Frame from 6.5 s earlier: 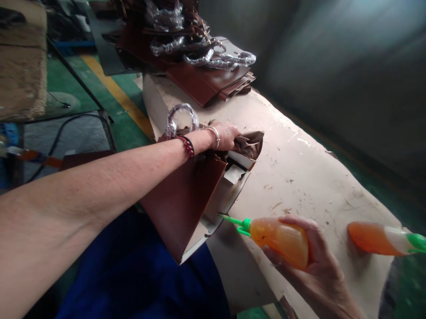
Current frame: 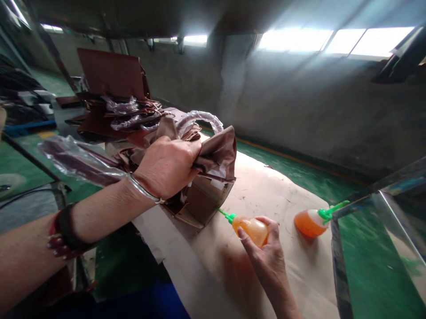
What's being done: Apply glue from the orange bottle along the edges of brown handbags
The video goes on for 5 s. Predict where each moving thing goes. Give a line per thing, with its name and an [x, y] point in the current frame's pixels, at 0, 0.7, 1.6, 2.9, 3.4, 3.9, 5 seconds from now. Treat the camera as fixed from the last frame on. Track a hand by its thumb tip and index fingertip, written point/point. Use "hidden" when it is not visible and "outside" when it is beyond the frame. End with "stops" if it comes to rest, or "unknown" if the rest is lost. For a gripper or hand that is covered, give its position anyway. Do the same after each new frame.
brown leather handbag with plastic-wrapped handles: [188, 177] [187, 178] [174, 189] [168, 191] [165, 204] [156, 214] [154, 217]
orange glue bottle with green nozzle: [250, 230] [248, 233] [241, 246] [235, 255] [234, 268] [235, 260] hidden
left hand: [193, 164]/[196, 154] [188, 170]/[190, 155] [174, 183]/[177, 178] [166, 184]/[168, 181] [157, 198]/[165, 193] [151, 211]/[154, 211] [150, 218]/[157, 210]
right hand: [241, 229]/[256, 222] [239, 232]/[252, 224] [232, 242]/[244, 234] [225, 250]/[239, 238] [225, 257]/[239, 248] [225, 254]/[240, 245] unknown

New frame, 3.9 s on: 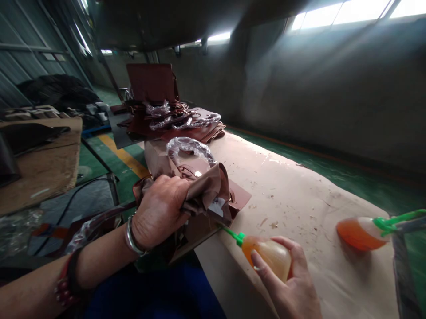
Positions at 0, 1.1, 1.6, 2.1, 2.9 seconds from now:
orange glue bottle with green nozzle: [266, 257] hidden hidden hidden [263, 243]
left hand: [188, 199]/[189, 199] [186, 205]/[191, 198] [187, 205]/[190, 199] [186, 201]/[191, 199] [189, 183]/[194, 183]

